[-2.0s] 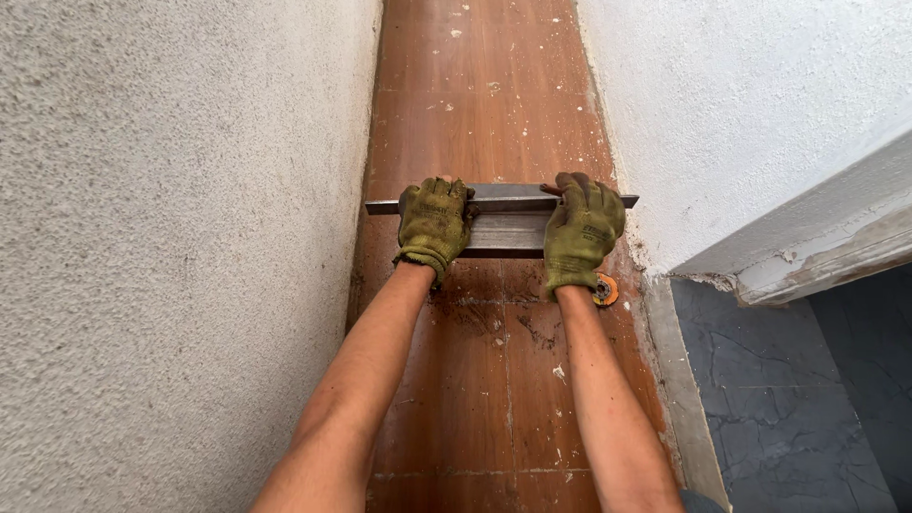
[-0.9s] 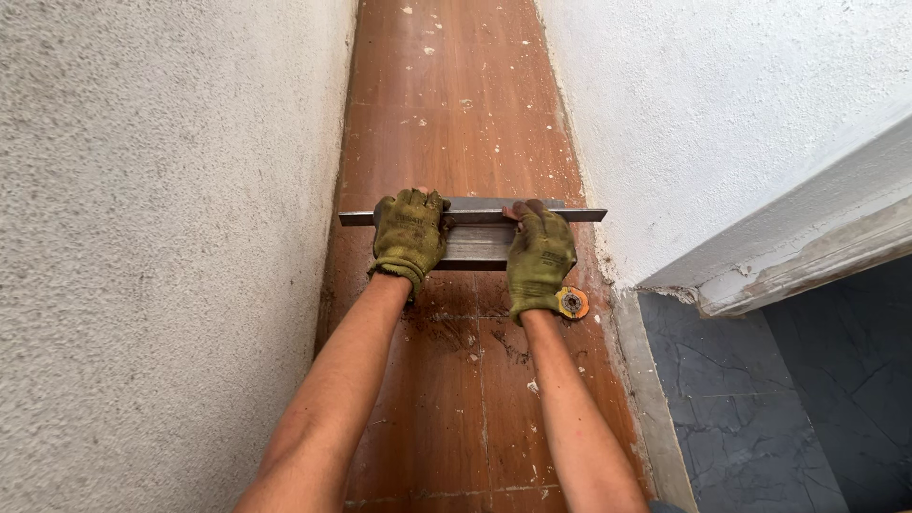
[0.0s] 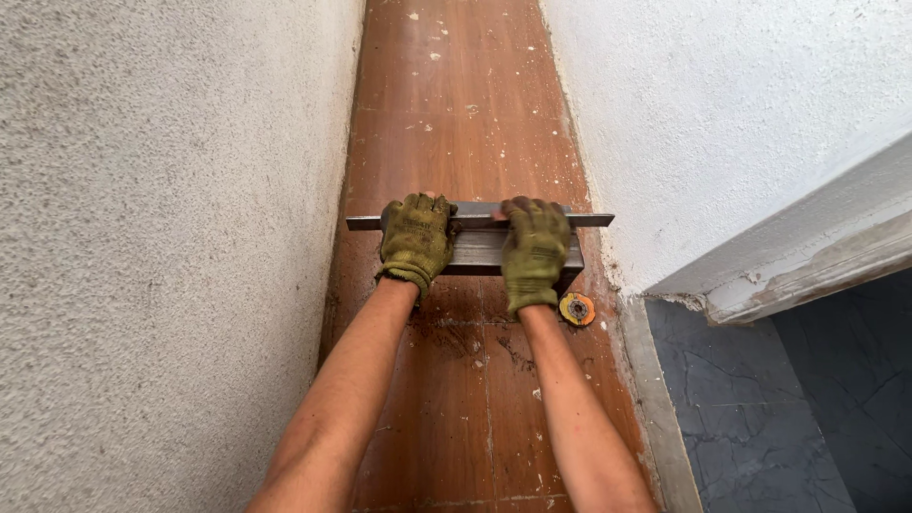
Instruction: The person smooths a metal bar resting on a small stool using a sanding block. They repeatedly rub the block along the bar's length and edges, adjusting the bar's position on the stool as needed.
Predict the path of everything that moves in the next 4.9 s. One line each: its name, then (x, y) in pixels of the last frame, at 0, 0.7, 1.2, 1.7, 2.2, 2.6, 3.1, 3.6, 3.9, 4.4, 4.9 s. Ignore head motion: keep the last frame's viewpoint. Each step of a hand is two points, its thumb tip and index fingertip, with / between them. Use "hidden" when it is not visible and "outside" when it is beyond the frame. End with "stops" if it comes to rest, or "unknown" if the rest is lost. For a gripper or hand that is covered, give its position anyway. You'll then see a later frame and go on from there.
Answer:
reddish-brown sanding block: (507, 215) (518, 217) (625, 215) (595, 228) (609, 240) (581, 243) (538, 230) (527, 255) (522, 257) (522, 255) (534, 232)
left hand: (452, 227)/(442, 216) (457, 225)/(446, 212) (453, 230)/(450, 213) (500, 227)/(490, 209) (504, 227)/(498, 211) (507, 229)/(503, 210) (522, 257)/(515, 230) (517, 245)/(509, 235) (523, 251)/(507, 236) (516, 247)/(507, 230) (500, 231)/(509, 211)
right hand: (517, 216)/(505, 208) (529, 219)/(519, 209) (629, 205)/(624, 201) (600, 233)/(597, 219) (603, 242)/(597, 221) (576, 232)/(585, 218) (533, 231)/(538, 202) (541, 265)/(530, 238) (530, 265)/(527, 240) (544, 262)/(524, 241) (559, 247)/(537, 224)

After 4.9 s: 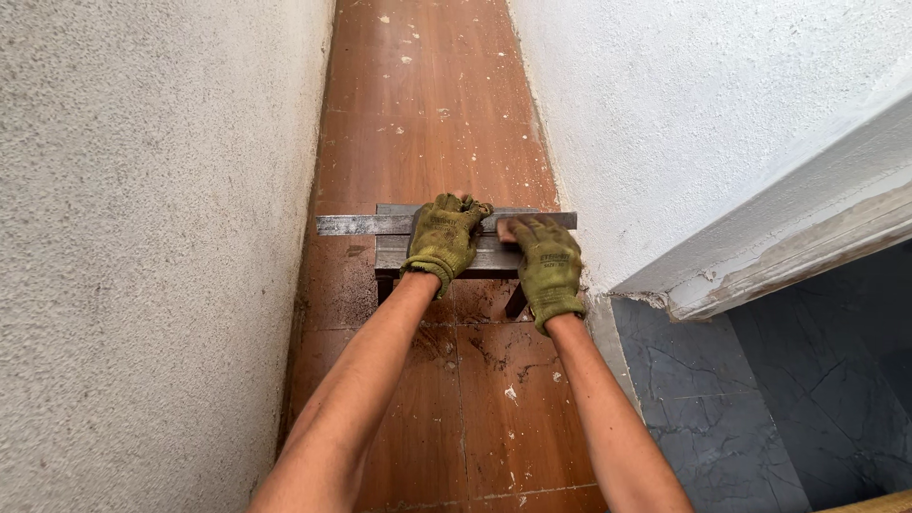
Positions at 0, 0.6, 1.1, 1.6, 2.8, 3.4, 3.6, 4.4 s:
reddish-brown sanding block: (509, 231) (513, 215) (490, 228) (478, 219) (498, 228) (486, 221) (517, 224) (491, 231)
left hand: (475, 230)/(484, 211) (479, 230)/(477, 205) (447, 284)/(421, 204) (422, 275)/(427, 206) (419, 275)/(430, 207) (423, 272)/(428, 204) (425, 277)/(427, 206) (420, 295)/(434, 201)
right hand: (534, 246)/(512, 223) (532, 237)/(520, 218) (506, 227)/(489, 216) (498, 227)/(477, 208) (500, 230)/(496, 221) (485, 222)/(484, 211) (514, 230)/(508, 218) (498, 226)/(501, 218)

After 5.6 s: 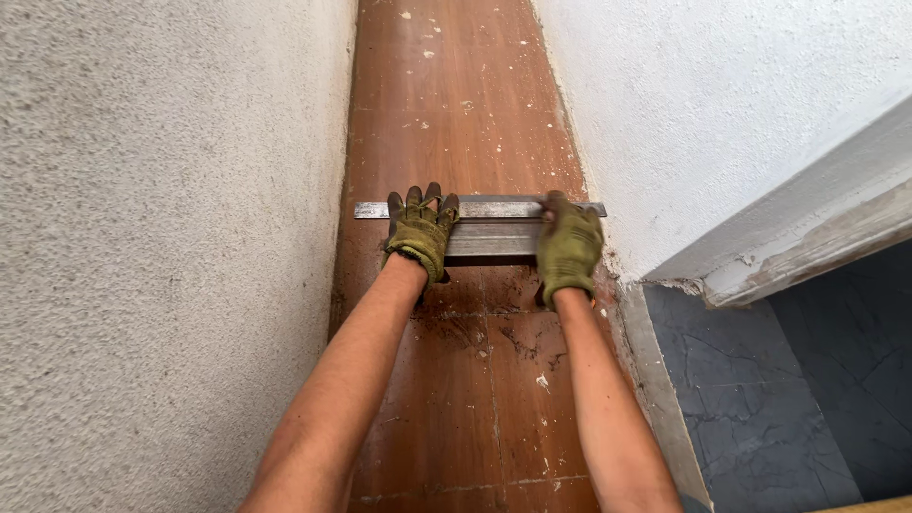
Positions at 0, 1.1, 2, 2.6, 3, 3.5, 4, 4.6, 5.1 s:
reddish-brown sanding block: (549, 215) (554, 215) (531, 217) (576, 215) (567, 210) (541, 208) (519, 214) (552, 210) (552, 211)
right hand: (529, 217)/(525, 209) (569, 214)/(558, 209) (544, 216)/(537, 199) (592, 219)/(578, 210) (571, 214)/(556, 208) (539, 216)/(528, 207) (535, 216)/(529, 200) (555, 213)/(543, 205) (578, 217)/(554, 203)

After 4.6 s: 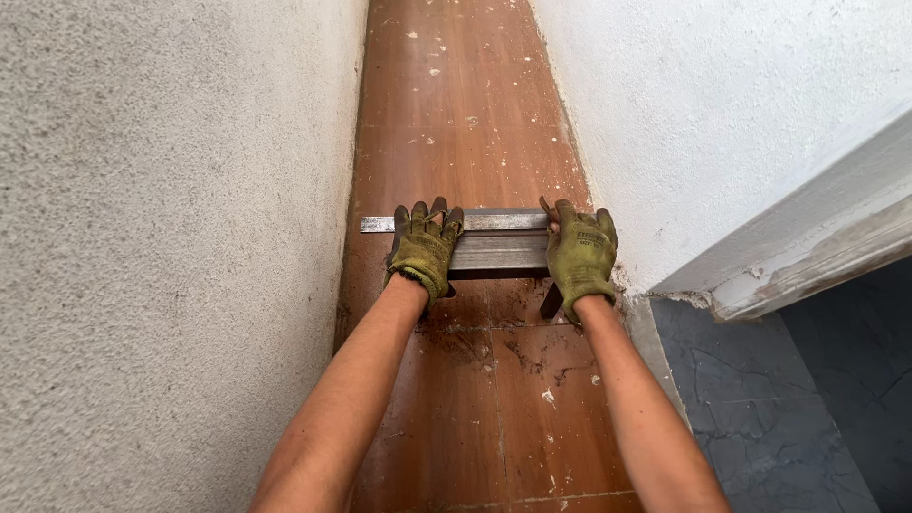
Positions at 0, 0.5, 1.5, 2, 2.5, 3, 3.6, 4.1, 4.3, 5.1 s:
reddish-brown sanding block: (554, 224) (555, 225) (564, 224) (565, 217) (571, 216) (586, 209) (546, 219) (543, 226) (535, 232) (553, 206)
left hand: (453, 296)/(458, 208) (448, 292)/(456, 209) (449, 292)/(455, 212) (443, 278)/(458, 210) (445, 258)/(458, 205) (442, 277)/(459, 209) (448, 291)/(459, 210) (452, 301)/(459, 211) stops
right hand: (558, 227)/(546, 219) (581, 230)/(557, 217) (558, 225)/(563, 227) (584, 219)/(569, 215) (571, 224)/(559, 200) (598, 216)/(583, 201) (553, 225)/(539, 211) (549, 235)/(533, 219) (550, 238)/(534, 225) (553, 208)/(551, 199)

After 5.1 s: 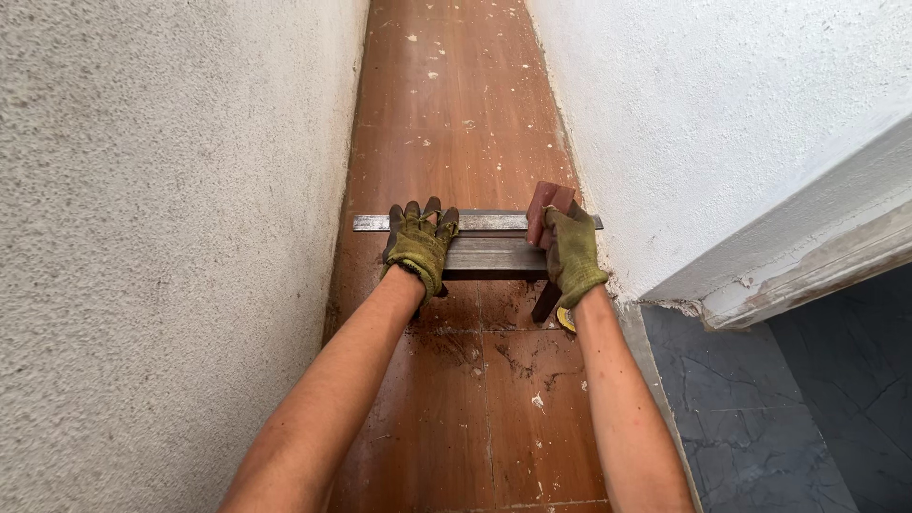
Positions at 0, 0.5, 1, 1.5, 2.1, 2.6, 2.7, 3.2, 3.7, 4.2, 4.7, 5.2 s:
reddish-brown sanding block: (547, 209) (551, 212) (556, 224) (545, 219) (543, 226) (573, 228) (574, 223) (586, 225) (534, 230) (541, 222) (521, 222) (529, 221)
right hand: (547, 211)/(545, 202) (558, 210)/(552, 200) (559, 229)/(561, 201) (541, 248)/(538, 224) (547, 238)/(544, 228) (588, 243)/(568, 225) (582, 240)/(565, 224) (609, 240)/(587, 226) (547, 238)/(540, 234) (550, 234)/(550, 241) (529, 233)/(523, 229) (537, 230)/(533, 230)

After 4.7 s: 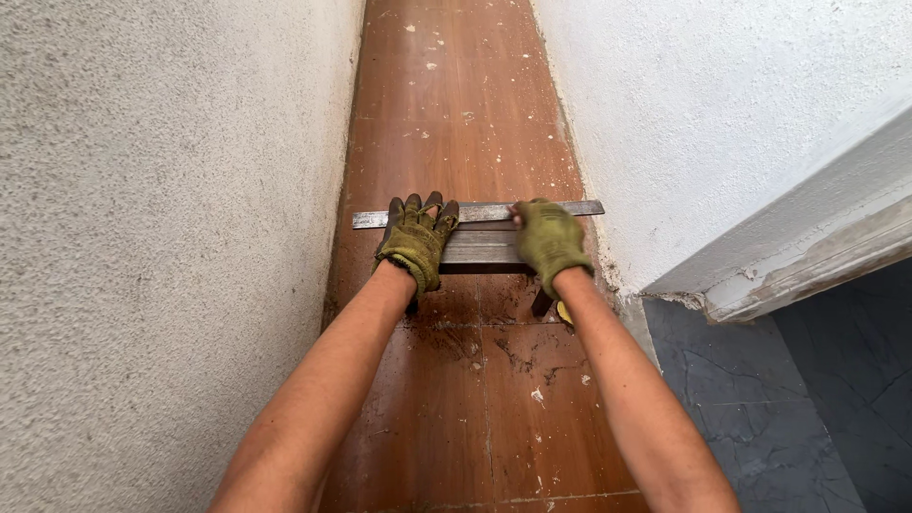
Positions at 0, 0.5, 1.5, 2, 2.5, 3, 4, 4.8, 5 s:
reddish-brown sanding block: (517, 212) (525, 212) (551, 215) (532, 212) (537, 221) (564, 232) (577, 226) (555, 212) (527, 217)
left hand: (436, 281)/(456, 201) (434, 280)/(452, 200) (427, 266)/(453, 201) (429, 264)/(455, 202) (428, 266)/(454, 202) (427, 268)/(451, 201) (427, 274)/(451, 203) (428, 263)/(452, 200) (428, 267)/(452, 203)
right hand: (526, 224)/(520, 220) (534, 221)/(530, 221) (551, 224)/(541, 213) (538, 226)/(531, 209) (553, 238)/(534, 210) (565, 227)/(563, 212) (582, 204)/(581, 203) (542, 208)/(546, 222) (518, 221)/(531, 211)

